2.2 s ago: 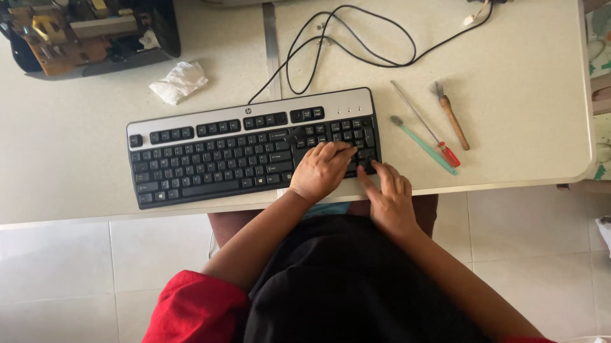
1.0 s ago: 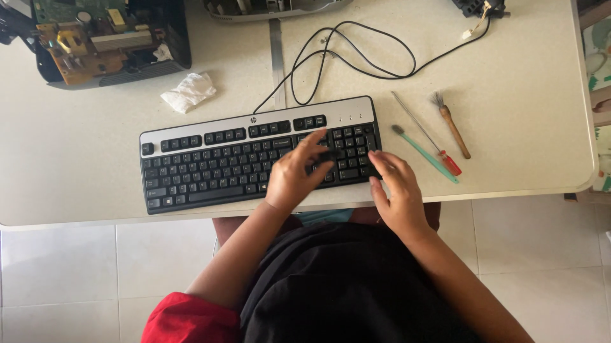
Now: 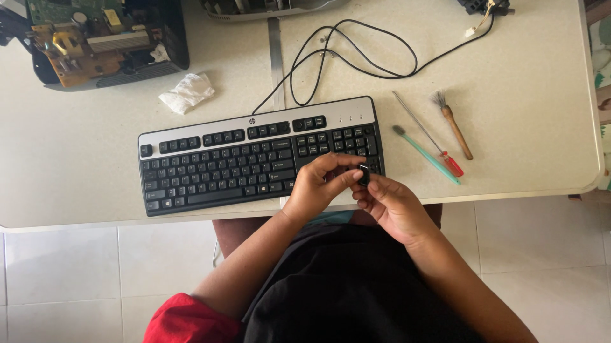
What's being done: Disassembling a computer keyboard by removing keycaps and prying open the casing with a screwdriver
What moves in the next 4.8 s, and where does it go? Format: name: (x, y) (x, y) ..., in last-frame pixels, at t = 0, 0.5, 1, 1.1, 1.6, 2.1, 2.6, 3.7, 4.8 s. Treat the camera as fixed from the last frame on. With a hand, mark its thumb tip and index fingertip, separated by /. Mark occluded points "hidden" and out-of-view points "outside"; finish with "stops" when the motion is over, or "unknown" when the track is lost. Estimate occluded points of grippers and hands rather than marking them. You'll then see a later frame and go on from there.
long black keycap: (364, 175) (358, 178) (365, 171) (367, 172) (372, 169) (385, 164) (378, 166) (409, 162) (392, 162)
left hand: (364, 173)/(361, 158) (357, 165)/(358, 158) (359, 162)/(364, 157) (357, 164)/(363, 161) (364, 172)/(360, 169) (372, 152)/(372, 145) (341, 164)/(344, 161) stops
right hand: (371, 184)/(358, 179) (360, 190)/(362, 177) (363, 185)/(366, 179) (363, 185)/(365, 179) (369, 186)/(379, 159) (385, 174)/(392, 150) (377, 179)/(377, 155) (422, 165)/(400, 164) (390, 171)/(396, 158)

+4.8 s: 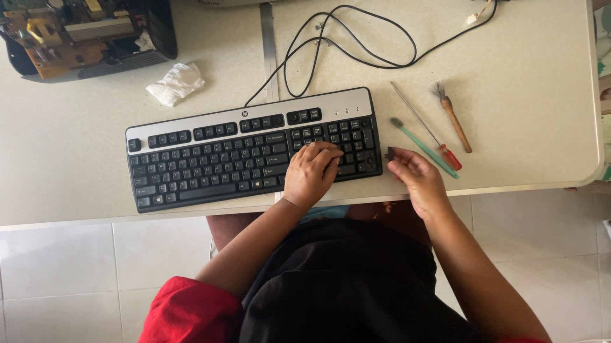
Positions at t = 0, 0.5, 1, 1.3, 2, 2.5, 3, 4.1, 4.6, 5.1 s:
long black keycap: (390, 154) (378, 159) (375, 161) (374, 160) (377, 157) (372, 157) hidden (375, 151) (394, 149) (380, 157)
left hand: (337, 157)/(339, 155) (337, 157)/(339, 154) (338, 158)/(340, 155) (337, 158)/(340, 155) (362, 176)/(367, 156) (361, 171)/(367, 152) (363, 172)/(365, 148) (363, 173)/(360, 148) (360, 168)/(360, 148) (361, 167)/(361, 148)
right hand: (389, 164)/(394, 151) (378, 172)/(383, 147) (378, 174)/(373, 151) (379, 173)/(374, 153) (371, 160)/(378, 138) (372, 162)/(379, 136) (391, 153)/(391, 127) (375, 160)/(378, 138) (382, 160)/(404, 140) (372, 168)/(389, 147)

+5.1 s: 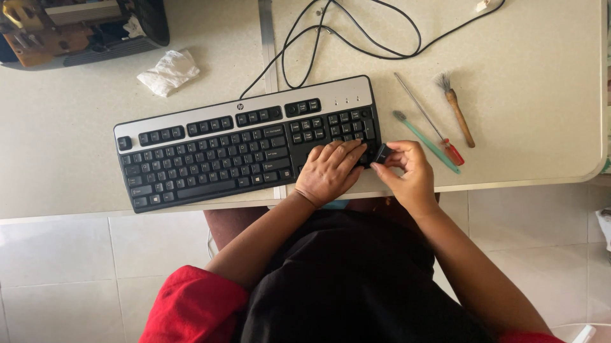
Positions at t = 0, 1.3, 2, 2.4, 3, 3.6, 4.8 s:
long black keycap: (383, 154) (375, 152) (375, 151) (376, 151) (406, 143) (395, 148) (383, 149)
right hand: (374, 165)/(393, 143) (371, 165)/(375, 141) (372, 162)/(374, 138) (371, 163)/(372, 138) (420, 148)/(401, 135) (399, 156)/(397, 138) (383, 161)/(388, 138)

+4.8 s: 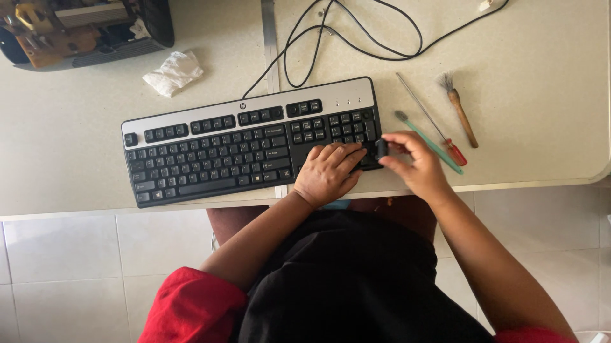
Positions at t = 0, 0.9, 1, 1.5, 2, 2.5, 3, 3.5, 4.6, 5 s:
left hand: (362, 170)/(364, 152) (362, 169)/(364, 151) (363, 170)/(365, 151) (362, 169)/(365, 152) (362, 169)/(368, 152) (360, 166)/(371, 154) (360, 164)/(368, 151) (360, 168)/(362, 143) (258, 156)/(236, 124) (147, 162)/(114, 156)
right hand: (380, 161)/(385, 138) (379, 166)/(389, 138) (377, 168)/(385, 140) (372, 165)/(374, 142) (371, 164)/(370, 141) (374, 161)/(386, 137) (374, 159)/(382, 142) (372, 153)/(382, 143) (330, 163)/(352, 121) (398, 150)/(402, 127)

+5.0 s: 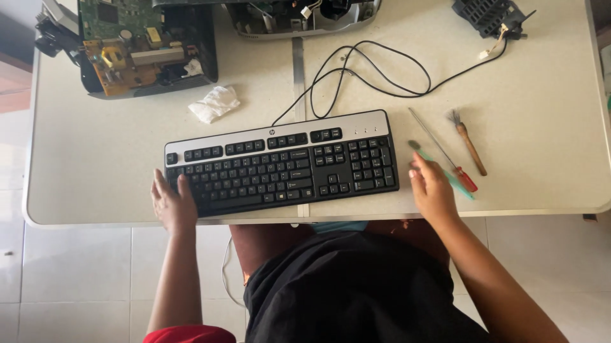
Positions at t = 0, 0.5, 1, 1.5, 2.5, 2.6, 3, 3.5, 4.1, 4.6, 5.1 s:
black and silver wired keyboard: (281, 165) (275, 170) (254, 162) (277, 110) (355, 142) (328, 159) (279, 176) (307, 167) (333, 156) stops
red-handled screwdriver: (445, 152) (445, 152) (445, 152) (445, 152) (445, 152) (445, 152) (445, 152) (445, 152) (445, 152) (458, 143) (461, 144)
left hand: (183, 177)/(156, 171) (156, 177)/(155, 178) (108, 188)/(108, 169) (76, 161)/(17, 7) (216, 172)/(213, 172) (194, 171)/(189, 173) (151, 174)/(146, 177) (193, 168)/(183, 170) (222, 153)/(216, 150) (213, 179)/(210, 166) (218, 177)/(218, 169)
right hand: (412, 173)/(414, 153) (383, 179)/(398, 157) (345, 200)/(380, 146) (322, 169)/(321, 113) (365, 182)/(365, 178) (343, 194)/(339, 194) (306, 195)/(297, 196) (332, 184)/(322, 199) (448, 182)/(449, 167) (466, 178)/(465, 163) (464, 174)/(463, 161)

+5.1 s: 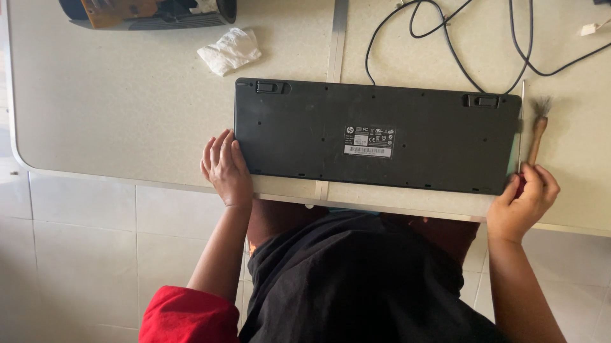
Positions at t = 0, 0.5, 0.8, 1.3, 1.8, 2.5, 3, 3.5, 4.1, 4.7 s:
red-handled screwdriver: (521, 138) (520, 132) (521, 130) (521, 125) (522, 125) (530, 134) (567, 139) (536, 115) (577, 111) outside
left hand: (233, 145)/(233, 133) (234, 145)/(232, 130) (237, 145)/(232, 129) (237, 142)/(232, 127) (237, 144)/(233, 127) (238, 141)/(234, 125) (240, 141)/(238, 124) (240, 142)/(236, 123) (231, 117)/(230, 118) (224, 113)/(222, 115)
right hand: (519, 179)/(524, 165) (521, 175)/(525, 162) (519, 177)/(525, 159) (519, 173)/(524, 156) (519, 174)/(526, 156) (526, 172)/(531, 170) (542, 175)/(550, 175) (517, 145)/(523, 143) (542, 146)/(540, 143) (540, 144)/(555, 141)

